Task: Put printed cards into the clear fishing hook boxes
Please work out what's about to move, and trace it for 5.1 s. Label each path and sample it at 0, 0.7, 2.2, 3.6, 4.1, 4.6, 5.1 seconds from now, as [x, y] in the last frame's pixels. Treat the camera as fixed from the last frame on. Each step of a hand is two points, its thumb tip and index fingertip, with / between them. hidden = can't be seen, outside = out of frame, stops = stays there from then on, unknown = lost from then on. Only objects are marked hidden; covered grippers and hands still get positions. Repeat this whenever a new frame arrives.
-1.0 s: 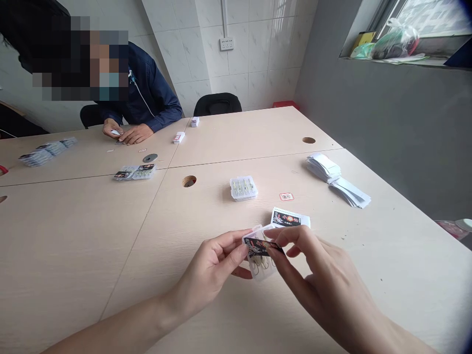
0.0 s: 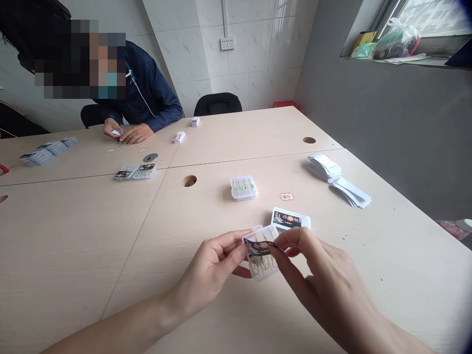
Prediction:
right hand: [277, 250]/[280, 252] [282, 245]/[284, 249] [283, 245]/[286, 247] [280, 245]/[279, 243] [281, 244]/[283, 247] [280, 251]/[281, 258] [276, 254]/[280, 264]

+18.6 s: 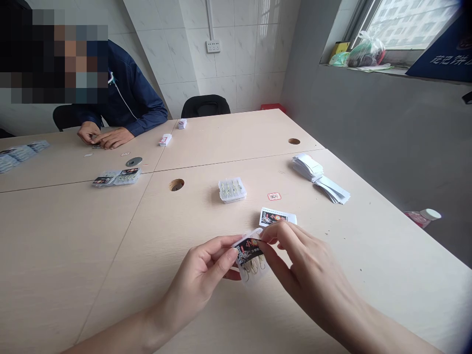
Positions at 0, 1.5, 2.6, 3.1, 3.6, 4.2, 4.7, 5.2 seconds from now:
right hand: [267, 244]/[268, 248] [265, 252]/[267, 260] [268, 247]/[270, 255] [269, 246]/[270, 253] [267, 245]/[269, 252] [266, 243]/[270, 251] [265, 244]/[269, 250] [268, 248]/[271, 255]

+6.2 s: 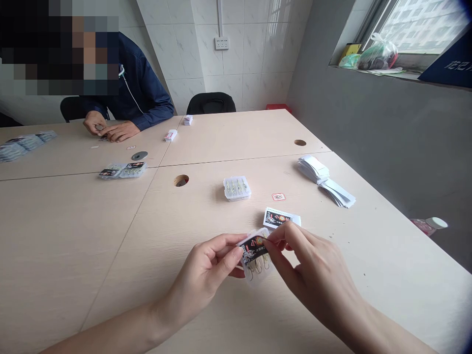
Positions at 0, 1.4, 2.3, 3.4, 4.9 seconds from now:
right hand: [273, 242]/[276, 249] [272, 243]/[275, 248] [270, 241]/[276, 246] [275, 237]/[278, 245] [277, 237]/[273, 238]

